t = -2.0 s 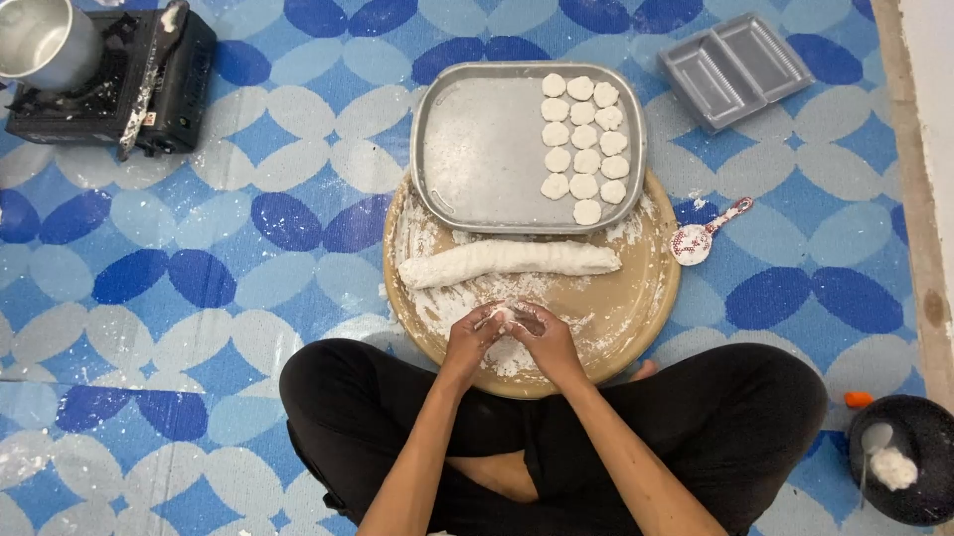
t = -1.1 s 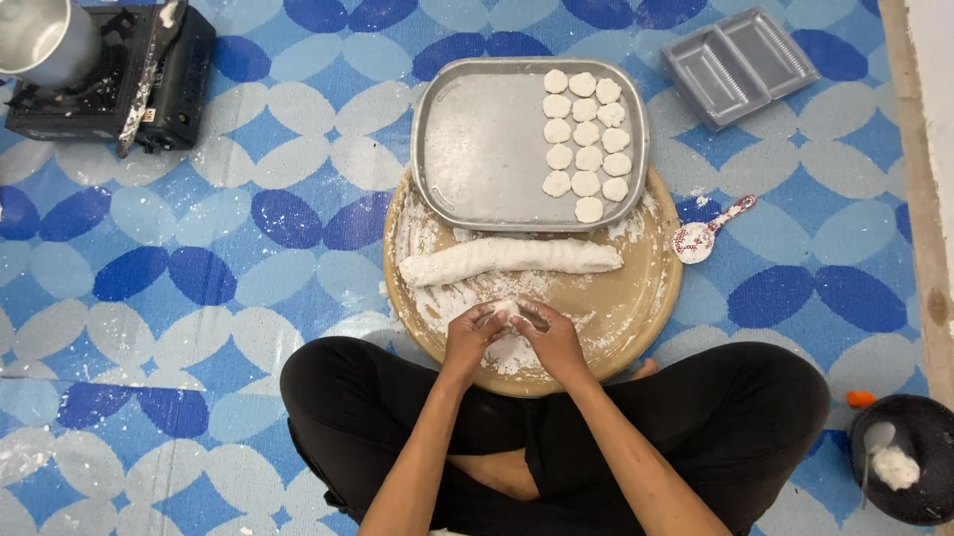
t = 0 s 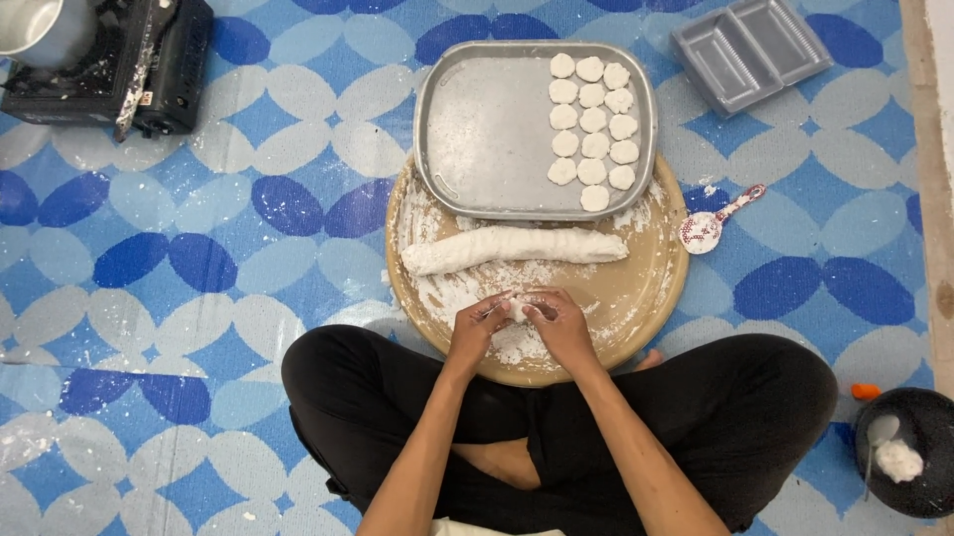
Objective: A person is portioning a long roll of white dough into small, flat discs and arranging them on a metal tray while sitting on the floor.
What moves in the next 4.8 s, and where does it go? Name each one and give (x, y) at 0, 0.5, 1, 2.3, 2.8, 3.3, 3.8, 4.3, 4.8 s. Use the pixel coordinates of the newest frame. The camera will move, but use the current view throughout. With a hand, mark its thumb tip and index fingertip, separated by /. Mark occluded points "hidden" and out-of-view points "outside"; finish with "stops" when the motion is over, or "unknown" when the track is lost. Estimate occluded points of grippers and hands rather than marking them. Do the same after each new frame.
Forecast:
small white dough disc: (517, 307) (514, 303) (513, 303) (514, 294) (523, 285) (497, 289) (513, 295) (510, 286) (519, 297)
left hand: (506, 308)/(510, 295) (503, 303)/(501, 299) (506, 304)/(503, 297) (513, 307)/(498, 287) (493, 287)/(499, 295) (490, 288)/(487, 283) (500, 296)/(504, 291) (493, 297)/(500, 286) (512, 302)/(507, 296)
right hand: (524, 314)/(525, 302) (527, 311)/(527, 296) (526, 311)/(528, 297) (532, 303)/(534, 283) (534, 290)/(530, 289) (555, 283)/(544, 284) (529, 298)/(532, 285) (515, 316)/(516, 274) (527, 306)/(531, 292)

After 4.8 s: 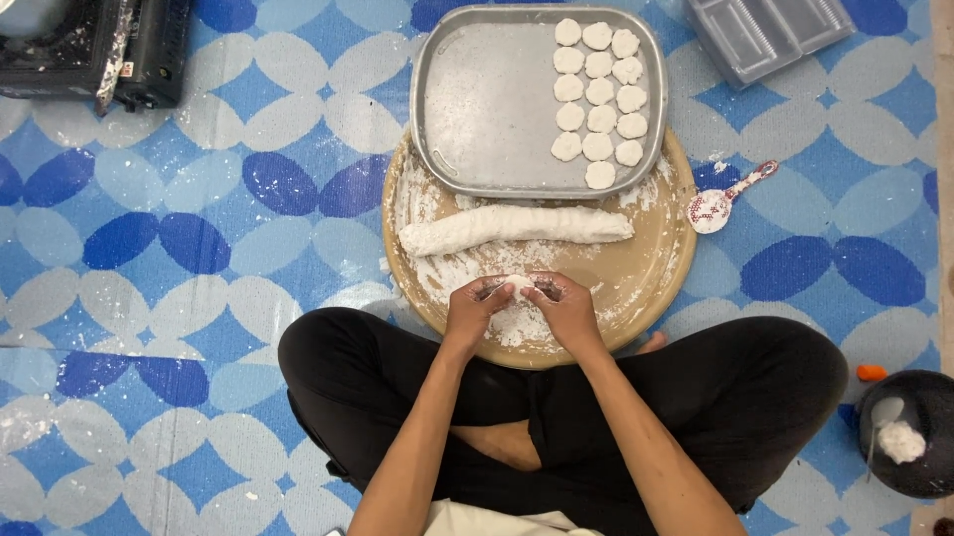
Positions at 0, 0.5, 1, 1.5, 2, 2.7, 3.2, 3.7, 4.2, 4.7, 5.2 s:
left hand: (511, 290)/(506, 283) (517, 294)/(512, 284) (514, 293)/(510, 287) (510, 282)/(502, 275) (515, 291)/(510, 281) (509, 288)/(503, 275) (515, 295)/(504, 274) (517, 294)/(512, 283) (528, 305)/(507, 271) (514, 296)/(511, 285) (505, 287)/(497, 276)
right hand: (527, 295)/(531, 280) (527, 293)/(533, 277) (525, 298)/(521, 287) (522, 294)/(532, 266) (527, 295)/(533, 280) (531, 306)/(512, 277) (527, 308)/(523, 276) (531, 290)/(533, 279) (528, 291)/(535, 271) (526, 295)/(528, 285) (516, 298)/(525, 266)

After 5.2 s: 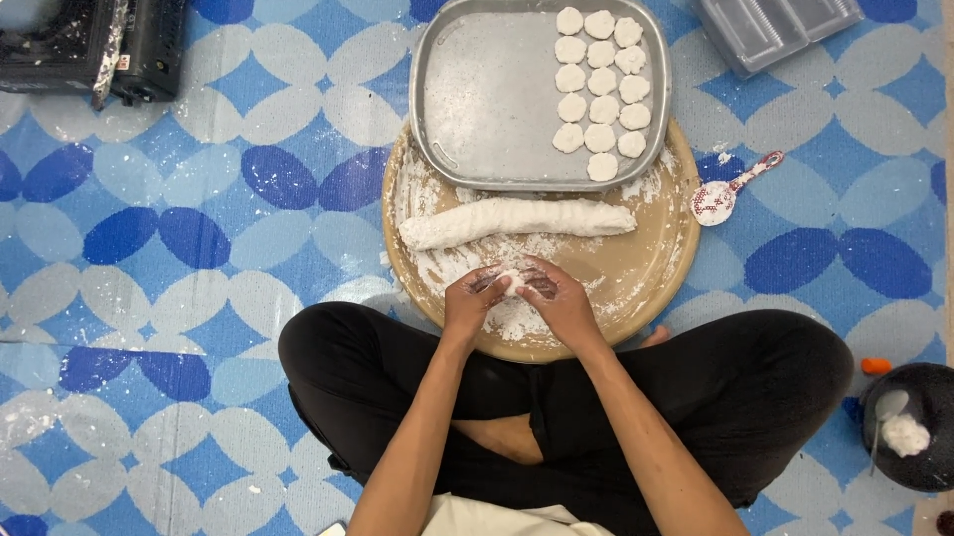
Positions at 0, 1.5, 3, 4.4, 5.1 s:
small white dough disc: (513, 278) (511, 281) (513, 279) (538, 268) (517, 282)
left hand: (507, 281)/(499, 270) (503, 282)/(499, 265) (526, 284)/(517, 265) (537, 293)/(510, 270) (505, 280)/(508, 274)
right hand: (518, 293)/(527, 260) (517, 295)/(525, 275) (524, 285)/(529, 274) (551, 265)/(553, 264) (531, 290)/(533, 277)

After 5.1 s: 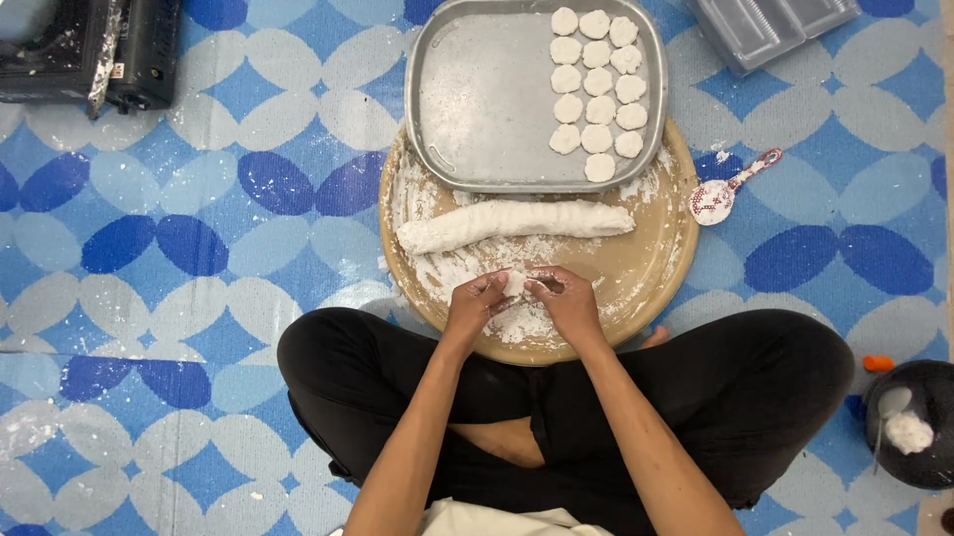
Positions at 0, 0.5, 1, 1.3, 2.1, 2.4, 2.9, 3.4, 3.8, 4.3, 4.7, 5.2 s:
left hand: (503, 281)/(505, 275) (502, 279)/(504, 276) (512, 285)/(498, 268) (514, 298)/(509, 273) (515, 286)/(511, 278) (515, 296)/(507, 276) (506, 283)/(501, 269) (505, 281)/(506, 278) (503, 280)/(505, 276) (505, 281)/(505, 276) (502, 279)/(504, 276) (516, 298)/(506, 271)

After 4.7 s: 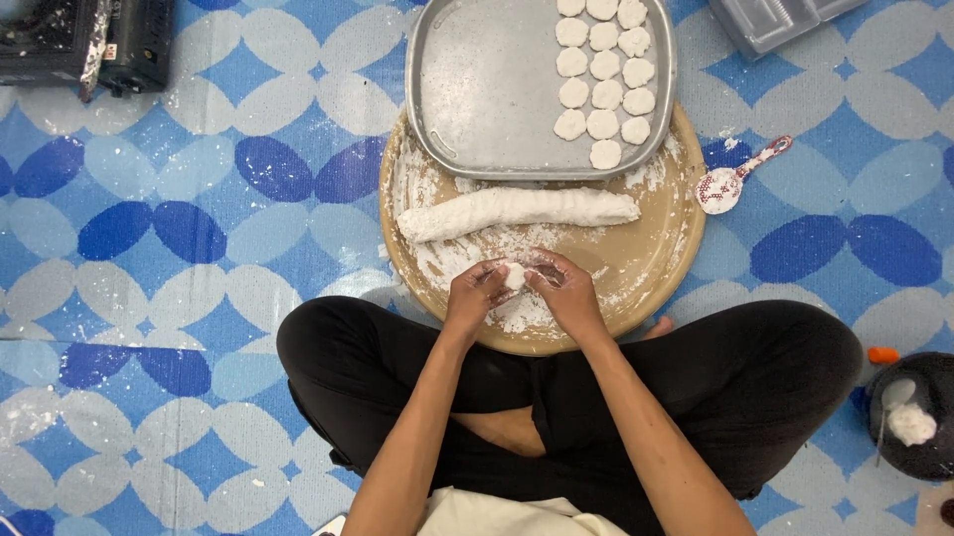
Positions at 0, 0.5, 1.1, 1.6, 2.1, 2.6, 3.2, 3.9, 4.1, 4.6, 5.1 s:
small white dough disc: (514, 275) (518, 276) (488, 271) (500, 266) (509, 273) (514, 272) (520, 265) (512, 263) (517, 264) (519, 269) (513, 273)
left hand: (503, 270)/(505, 267) (517, 290)/(507, 262) (496, 271)/(493, 253) (508, 276)/(497, 256) (520, 294)/(503, 259) (511, 284)/(500, 259) (466, 257)/(501, 264) (493, 270)/(495, 262) (500, 271)/(502, 262) (513, 281)/(510, 267) (511, 279)/(504, 264)
right hand: (528, 280)/(533, 256) (535, 272)/(533, 262) (501, 303)/(506, 264) (521, 275)/(526, 259) (520, 277)/(522, 262) (525, 271)/(531, 251) (513, 272)/(541, 239) (512, 274)/(536, 241) (531, 256)/(543, 232) (524, 279)/(528, 259) (518, 285)/(526, 254)

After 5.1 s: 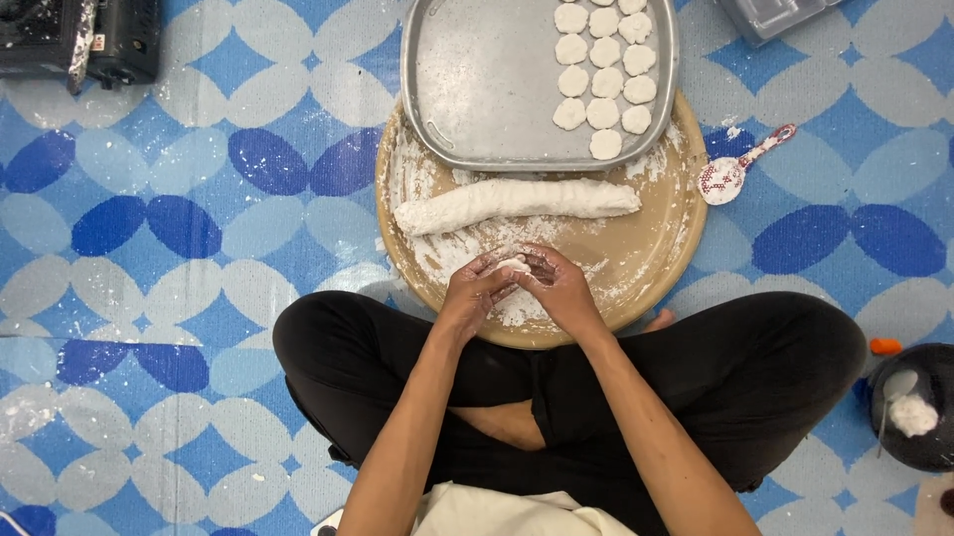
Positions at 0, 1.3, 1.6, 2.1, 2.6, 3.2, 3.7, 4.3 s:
small white dough disc: (511, 266) (503, 267) (505, 263) (502, 264) (504, 266) (512, 277) (528, 274) (567, 168)
left hand: (509, 272)/(502, 257) (501, 264)/(497, 258) (508, 264)/(507, 252) (498, 261)/(505, 256) (491, 250)/(503, 249) (525, 294)/(503, 244) (534, 298)/(515, 260) (570, 168)/(555, 159)
right hand: (516, 279)/(525, 247) (538, 259)/(545, 240) (510, 276)/(517, 259) (512, 288)/(506, 271) (523, 267)/(530, 246) (522, 278)/(518, 261) (539, 275)/(539, 260) (581, 165)/(586, 150)

